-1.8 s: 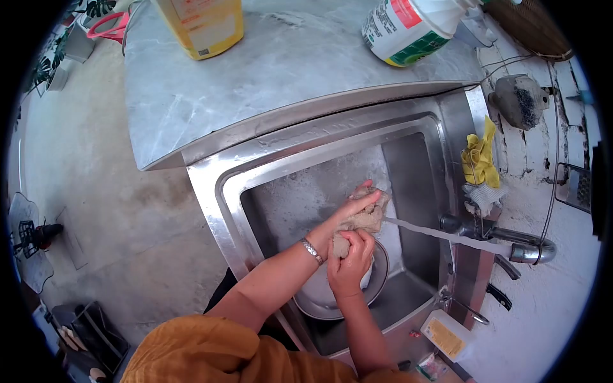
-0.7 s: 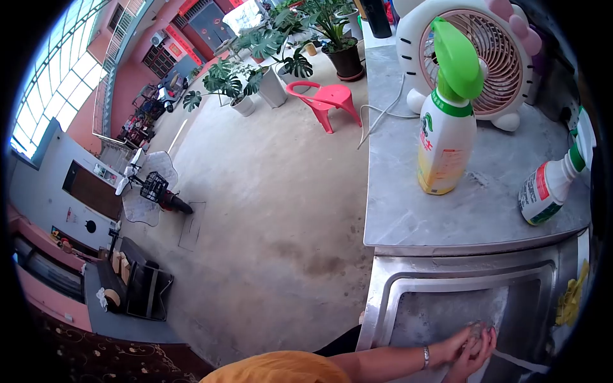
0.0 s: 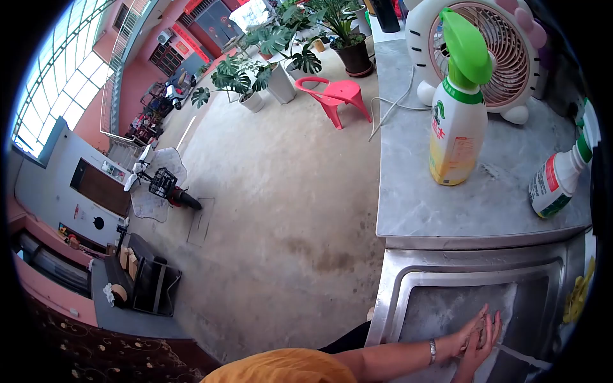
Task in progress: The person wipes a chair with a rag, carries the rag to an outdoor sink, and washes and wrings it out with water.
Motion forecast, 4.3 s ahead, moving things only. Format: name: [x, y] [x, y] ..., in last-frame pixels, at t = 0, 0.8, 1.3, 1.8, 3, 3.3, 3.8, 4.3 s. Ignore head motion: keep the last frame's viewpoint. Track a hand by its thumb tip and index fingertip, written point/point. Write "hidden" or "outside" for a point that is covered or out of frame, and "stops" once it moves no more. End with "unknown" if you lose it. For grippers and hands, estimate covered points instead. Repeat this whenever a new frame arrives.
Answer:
beige rag: [477, 333] [477, 333] [490, 345] [483, 343] [484, 338] [475, 339] [482, 338] [484, 347]
left hand: [483, 322]/[491, 325] [485, 325]/[488, 332] [488, 332]/[494, 340] [488, 322]/[490, 342] [488, 319]/[493, 332] [486, 322]/[489, 332] [491, 319]/[492, 324] [493, 327]/[492, 336]
right hand: [484, 329]/[485, 323] [490, 319]/[485, 326] [526, 325]/[513, 330] [465, 346]/[470, 341] [488, 331]/[492, 324] [482, 328]/[485, 328] [472, 338]/[479, 331] [514, 327]/[510, 335]

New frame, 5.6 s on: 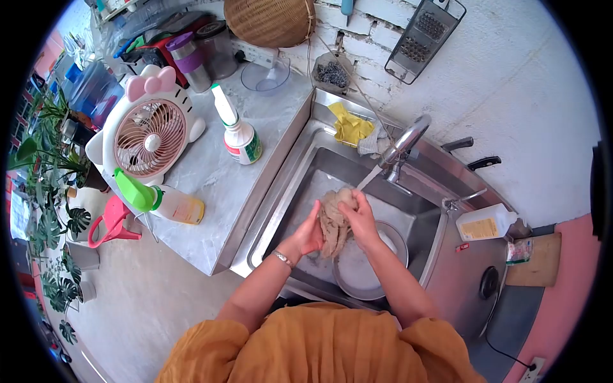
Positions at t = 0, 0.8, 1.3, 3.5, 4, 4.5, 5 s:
beige rag: [334, 219] [335, 215] [339, 231] hidden hidden hidden hidden
left hand: [316, 199]/[342, 211] [331, 191]/[345, 200] [349, 221]/[353, 223] unknown
right hand: [340, 205]/[342, 196] [352, 227]/[351, 222] [354, 227]/[356, 218] unknown

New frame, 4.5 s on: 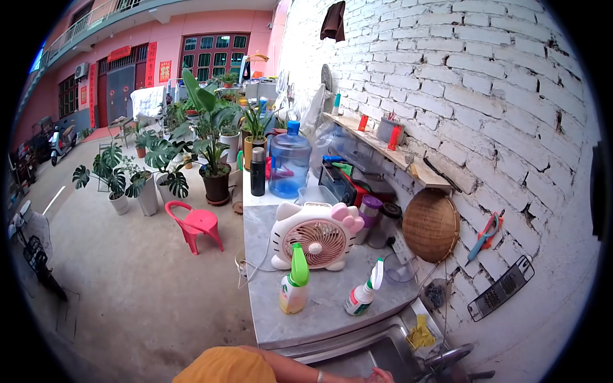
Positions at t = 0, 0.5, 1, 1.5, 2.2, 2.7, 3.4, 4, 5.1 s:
beige rag: hidden hidden [382, 374] outside hidden hidden outside outside outside

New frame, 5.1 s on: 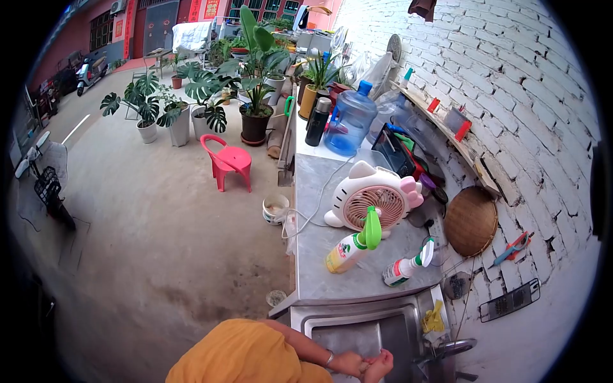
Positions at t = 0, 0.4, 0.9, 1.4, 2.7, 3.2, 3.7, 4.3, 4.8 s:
beige rag: [367, 365] [353, 375] outside [179, 342] [131, 172] [127, 147] [100, 136] [103, 113] [100, 87]
left hand: [360, 375]/[360, 368] [342, 375]/[361, 361] outside [154, 334]/[170, 321] [122, 170]/[126, 165] [109, 142]/[114, 143] [92, 126]/[96, 126] [102, 102]/[103, 105] [96, 83]/[101, 81]
right hand: [382, 355]/[381, 353] [359, 378]/[359, 371] outside [185, 360]/[200, 345] [144, 173]/[141, 169] [147, 143]/[142, 143] [114, 141]/[116, 143] [104, 121]/[103, 124] [94, 102]/[94, 102]

